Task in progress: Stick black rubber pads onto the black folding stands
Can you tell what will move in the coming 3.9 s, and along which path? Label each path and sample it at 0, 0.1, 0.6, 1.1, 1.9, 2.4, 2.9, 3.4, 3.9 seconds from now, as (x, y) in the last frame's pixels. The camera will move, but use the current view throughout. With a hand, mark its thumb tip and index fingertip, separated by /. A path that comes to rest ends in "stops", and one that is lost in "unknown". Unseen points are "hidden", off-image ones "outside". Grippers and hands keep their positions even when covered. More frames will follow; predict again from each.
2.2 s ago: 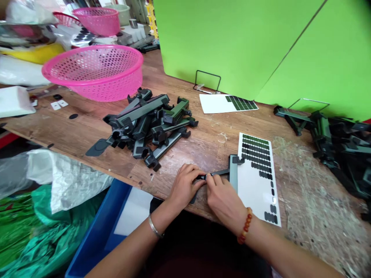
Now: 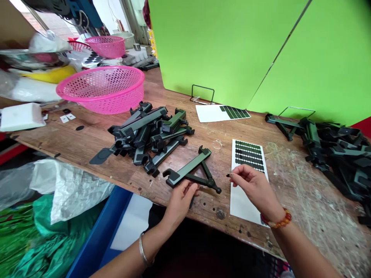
black and grey folding stand: (189, 167) (189, 168) (193, 171) (193, 173) (193, 173) (193, 173) (205, 171) (213, 181) (213, 184)
small black rubber pad: (228, 175) (224, 178) (214, 184) (212, 186) (212, 186) (212, 186) hidden hidden hidden
left hand: (198, 185)/(201, 185) (202, 198)/(206, 196) (203, 190)/(205, 188) (206, 192)/(211, 189) (207, 192)/(212, 189) (209, 195)/(214, 193) (206, 185)/(207, 174) (203, 204)/(205, 183) (201, 200)/(206, 186)
right hand: (231, 175)/(234, 179) (227, 176)/(230, 181) (216, 182)/(219, 185) (215, 186)/(217, 190) (215, 186)/(216, 190) (220, 198)/(212, 191) (220, 178)/(216, 173) (209, 143)/(205, 142) (190, 144)/(184, 130)

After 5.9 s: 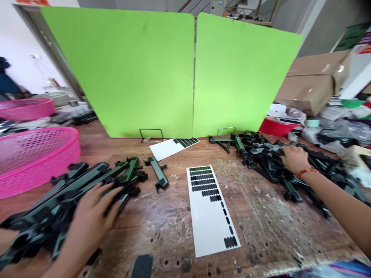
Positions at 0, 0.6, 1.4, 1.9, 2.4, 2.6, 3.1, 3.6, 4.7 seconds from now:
black and grey folding stand: (288, 161) (210, 192) (172, 233) (175, 233) (169, 232) (169, 240) (174, 229) (171, 217) (169, 221)
small black rubber pad: hidden hidden hidden hidden hidden (225, 213) (225, 213) (226, 214) (178, 239)
left hand: (119, 201)/(122, 190) (162, 200)/(160, 195) (165, 229)/(154, 208) (162, 226)/(151, 206) (154, 226)/(152, 202) (155, 221)/(162, 200) (180, 206)/(197, 201) (220, 244)/(223, 222) (168, 268)/(166, 247)
right hand: (280, 154)/(279, 150) (211, 183)/(207, 177) (186, 219)/(184, 209) (198, 213)/(198, 208) (192, 236)/(195, 235) (193, 265)/(192, 261) (229, 212)/(226, 213) (229, 214)/(229, 215) (181, 237)/(185, 239)

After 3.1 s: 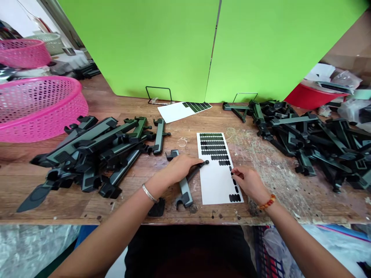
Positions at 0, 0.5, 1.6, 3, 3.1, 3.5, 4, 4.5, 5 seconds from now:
black and grey folding stand: (183, 181) (180, 172) (178, 175) (170, 176) (170, 177) (170, 177) (169, 177) (169, 177) (171, 174)
small black rubber pad: (232, 175) (232, 176) (187, 190) (190, 181) (190, 181) (190, 181) (192, 180) (191, 181) hidden
left hand: (189, 164)/(205, 162) (224, 198)/(228, 182) (177, 208)/(176, 193) (185, 190)/(189, 185) (185, 190)/(189, 185) (185, 189)/(189, 185) (185, 188)/(189, 184) (186, 187)/(187, 187) (183, 189)/(186, 189)
right hand: (235, 175)/(232, 176) (235, 176)/(236, 177) (190, 188)/(194, 190) (192, 180)/(195, 182) (192, 180)/(195, 182) (192, 180)/(195, 182) (199, 181)/(191, 182) (198, 190)/(192, 184) (207, 188)/(199, 175)

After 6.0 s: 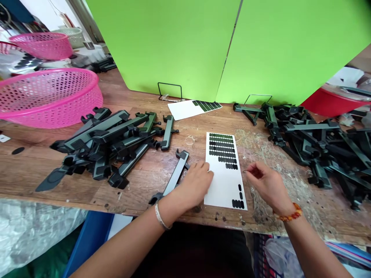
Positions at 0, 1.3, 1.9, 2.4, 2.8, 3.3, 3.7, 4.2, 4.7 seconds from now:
black and grey folding stand: (174, 178) (191, 197) (191, 198) (190, 195) (190, 180) (169, 196) (181, 178) (164, 182) (165, 182)
small black rubber pad: (245, 171) (158, 186) (158, 186) (159, 187) hidden hidden hidden hidden hidden
left hand: (208, 188)/(211, 181) (161, 189)/(163, 183) (161, 189)/(163, 183) (162, 189)/(163, 184) (161, 188)/(163, 184) (157, 197)/(149, 164) (162, 189)/(157, 172) (163, 190)/(156, 173) (163, 189)/(160, 177)
right hand: (247, 174)/(248, 175) (165, 184)/(167, 187) (165, 184)/(166, 187) (169, 186)/(164, 188) (169, 197)/(166, 191) (157, 193)/(139, 187) (158, 140)/(146, 129) (128, 163)/(134, 147) (151, 162)/(154, 151)

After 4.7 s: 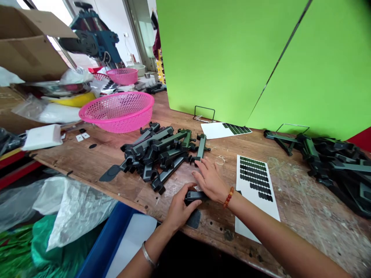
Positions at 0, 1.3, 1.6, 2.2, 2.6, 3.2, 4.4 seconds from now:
black and grey folding stand: (200, 195) hidden hidden (171, 137) stops
black and grey folding stand: hidden outside (347, 167) (223, 187) (220, 199) (220, 199) (219, 192)
small black rubber pad: (276, 222) (276, 222) (276, 222) (277, 221) (277, 220) (281, 217) (242, 204)
right hand: (194, 174)/(194, 164) outside (351, 178)/(345, 175) (260, 212)/(255, 205) (282, 221)/(278, 221) (283, 219)/(285, 220) (247, 205)/(244, 208)

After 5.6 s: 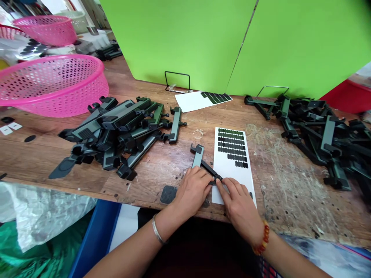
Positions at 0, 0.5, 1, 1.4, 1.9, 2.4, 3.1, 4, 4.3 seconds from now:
black and grey folding stand: (195, 167) (194, 174) (194, 174) (195, 167) (195, 176) (191, 181) (192, 183) (191, 177) (190, 167)
small black rubber pad: (251, 195) (251, 195) (253, 194) (253, 180) (198, 173) (167, 172) (165, 173) stops
left hand: (210, 186)/(214, 184) (228, 199)/(233, 190) (242, 215)/(247, 199) (210, 186)/(212, 182) (180, 179)/(173, 166) (161, 179)/(162, 171) stops
right hand: (228, 196)/(216, 181) (259, 193)/(255, 195) (258, 196)/(258, 200) (256, 181)/(258, 176) (202, 170)/(204, 174) (170, 169)/(171, 175) (167, 168)/(168, 175) (168, 175)/(161, 176) (171, 183)/(165, 176)

